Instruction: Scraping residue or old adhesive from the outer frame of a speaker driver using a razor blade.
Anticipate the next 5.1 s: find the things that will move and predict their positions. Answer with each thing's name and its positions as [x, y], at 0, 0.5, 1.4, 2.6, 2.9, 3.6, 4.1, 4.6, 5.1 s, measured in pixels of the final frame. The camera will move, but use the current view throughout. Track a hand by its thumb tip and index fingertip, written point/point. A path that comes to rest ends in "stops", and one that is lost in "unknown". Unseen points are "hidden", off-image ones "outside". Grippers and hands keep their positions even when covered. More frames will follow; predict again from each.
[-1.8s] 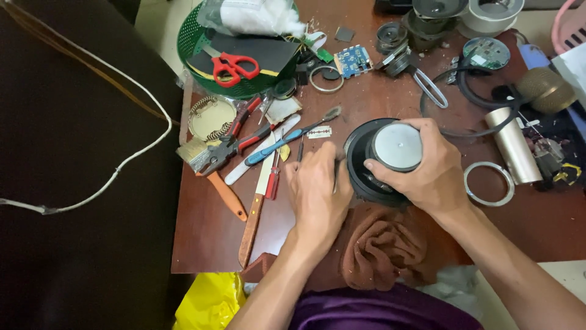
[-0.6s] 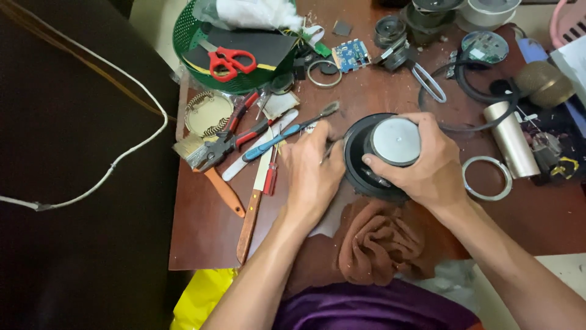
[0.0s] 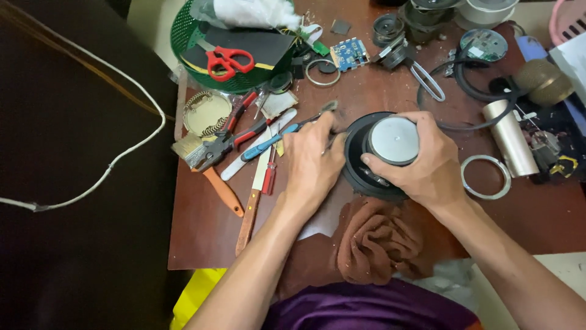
flat metal tweezers: [331, 140] [336, 135] [339, 140] [338, 155] [326, 153] [296, 150] [293, 136] [287, 123] [310, 166]
left hand: [339, 138]/[339, 138] [341, 135]/[339, 135] [342, 136]/[341, 138] [344, 148]/[344, 146] [355, 144]/[346, 147] [317, 148]/[302, 155] [297, 148]/[283, 148] [294, 134]/[289, 133] [335, 164]/[328, 167]

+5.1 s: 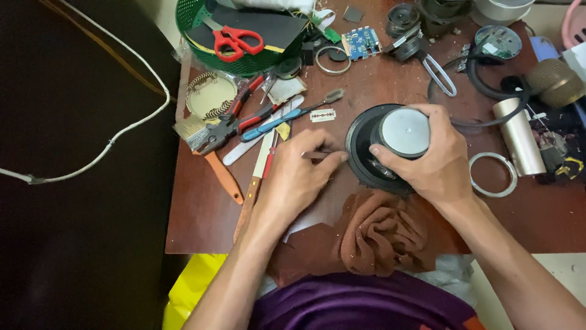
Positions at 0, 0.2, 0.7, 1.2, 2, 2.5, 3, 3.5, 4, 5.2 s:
flat metal tweezers: [317, 155] [327, 156] [338, 141] [332, 138] [333, 153] [335, 160] [339, 166] [343, 167] [344, 167] [338, 157]
left hand: [343, 154]/[336, 156] [347, 154]/[345, 155] [357, 134]/[355, 134] [344, 135]/[346, 130] [342, 151]/[344, 149] [343, 153]/[347, 150] [343, 157]/[348, 154] [344, 157]/[349, 157] [343, 159]/[350, 153] [341, 151]/[344, 152]
right hand: [376, 149]/[412, 111] [376, 149]/[411, 111] [375, 147]/[409, 107] [371, 137]/[404, 95] stops

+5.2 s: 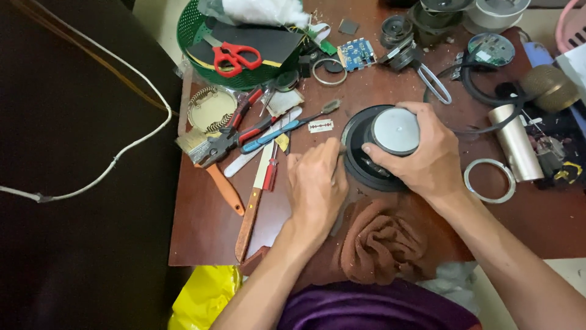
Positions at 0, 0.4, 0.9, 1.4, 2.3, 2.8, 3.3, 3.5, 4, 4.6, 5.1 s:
black speaker driver with silver magnet: [385, 145] [383, 145] [385, 146] [385, 145] [403, 135] [402, 136] [395, 145] stops
flat metal tweezers: [336, 168] [334, 167] [340, 161] [343, 162] [299, 135] [302, 137] [306, 139] [309, 139] [311, 151] stops
small red screwdriver: [272, 167] [272, 167] [272, 167] [272, 167] [272, 167] [272, 167] [272, 167] [272, 167] [267, 166] [262, 165] [250, 156]
left hand: [339, 161]/[342, 162] [342, 158]/[345, 157] [344, 152]/[345, 153] [342, 153]/[346, 153] [302, 153]/[286, 157] [306, 155]/[291, 158] [309, 158]/[294, 164] [313, 158]/[297, 169] [287, 156]/[283, 160] [271, 168]/[260, 165] [263, 157]/[257, 145]
right hand: [369, 145]/[401, 103] [368, 148]/[398, 105] [370, 147]/[400, 104] [368, 147]/[399, 105] [379, 144]/[429, 103] [378, 144]/[427, 102] [379, 143]/[417, 109] stops

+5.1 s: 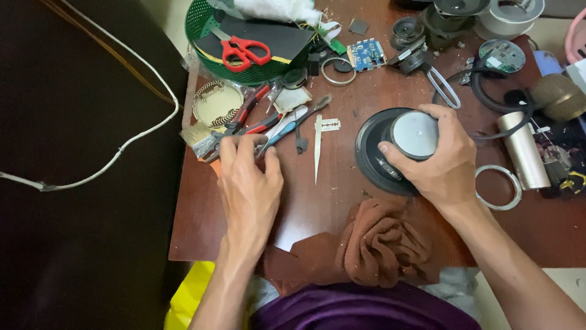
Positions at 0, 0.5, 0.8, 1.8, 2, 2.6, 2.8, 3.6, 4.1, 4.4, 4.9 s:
wooden-handled knife: [252, 189] [252, 189] [252, 189] [252, 189] [252, 189] [252, 189] [252, 189] [252, 189] [252, 211] [262, 189] [304, 181]
small red screwdriver: [263, 149] [285, 154] [270, 129] [269, 130] [295, 164] stops
white flat nail file: [283, 125] [283, 125] [283, 125] [284, 125] [269, 139] stops
thin black stick tool: [298, 139] [298, 139] [298, 139] [298, 158] [297, 157] [297, 157] [297, 157] [297, 157] hidden hidden hidden
left hand: [269, 152]/[264, 140] [282, 165]/[283, 161] [286, 149]/[283, 146] [281, 148]/[274, 155] [245, 162]/[241, 162] [313, 183]/[305, 181] [372, 221]/[357, 191] [283, 186]/[273, 183] [265, 198]/[272, 190] [274, 180]/[308, 167] [331, 146]/[346, 139]

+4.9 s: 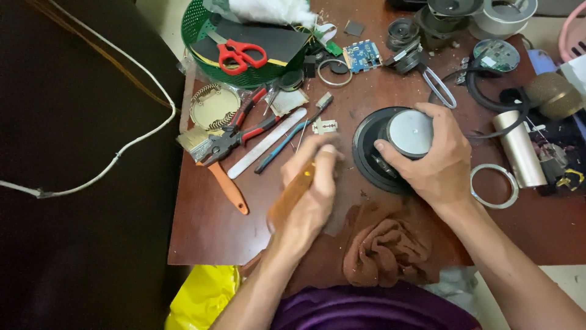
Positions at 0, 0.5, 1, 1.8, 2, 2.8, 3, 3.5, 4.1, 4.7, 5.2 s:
wooden-handled knife: [302, 183] [318, 183] [325, 175] [321, 181] [321, 180] [327, 188] [330, 190] [358, 187] [344, 193] [346, 199] [348, 201]
left hand: [329, 149]/[343, 140] [343, 158]/[353, 160] [347, 154]/[357, 161] [342, 159]/[353, 163] [344, 158]/[354, 163] [345, 163]/[353, 169] [344, 163]/[343, 142] [374, 165]/[366, 143] [349, 163]/[357, 145] [348, 173]/[357, 148] [346, 179]/[357, 147]

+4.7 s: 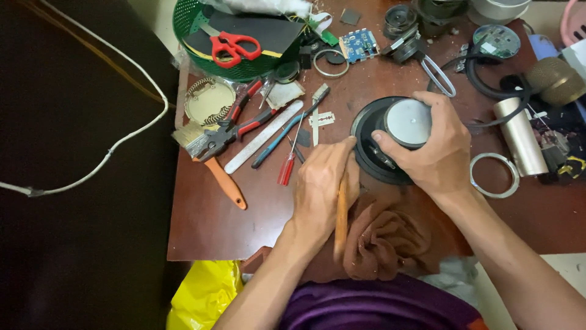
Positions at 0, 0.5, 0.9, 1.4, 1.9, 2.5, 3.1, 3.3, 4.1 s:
wooden-handled knife: [343, 191] [346, 193] [335, 188] [335, 182] [333, 182] [331, 181] [326, 172] [315, 159] [313, 169]
left hand: [345, 164]/[353, 139] [343, 171]/[353, 138] [346, 156]/[354, 143] [343, 152]/[350, 140] [342, 151]/[350, 140] [345, 150]/[352, 145] [357, 151]/[350, 134] [348, 139]/[353, 126] [340, 149]/[346, 151]

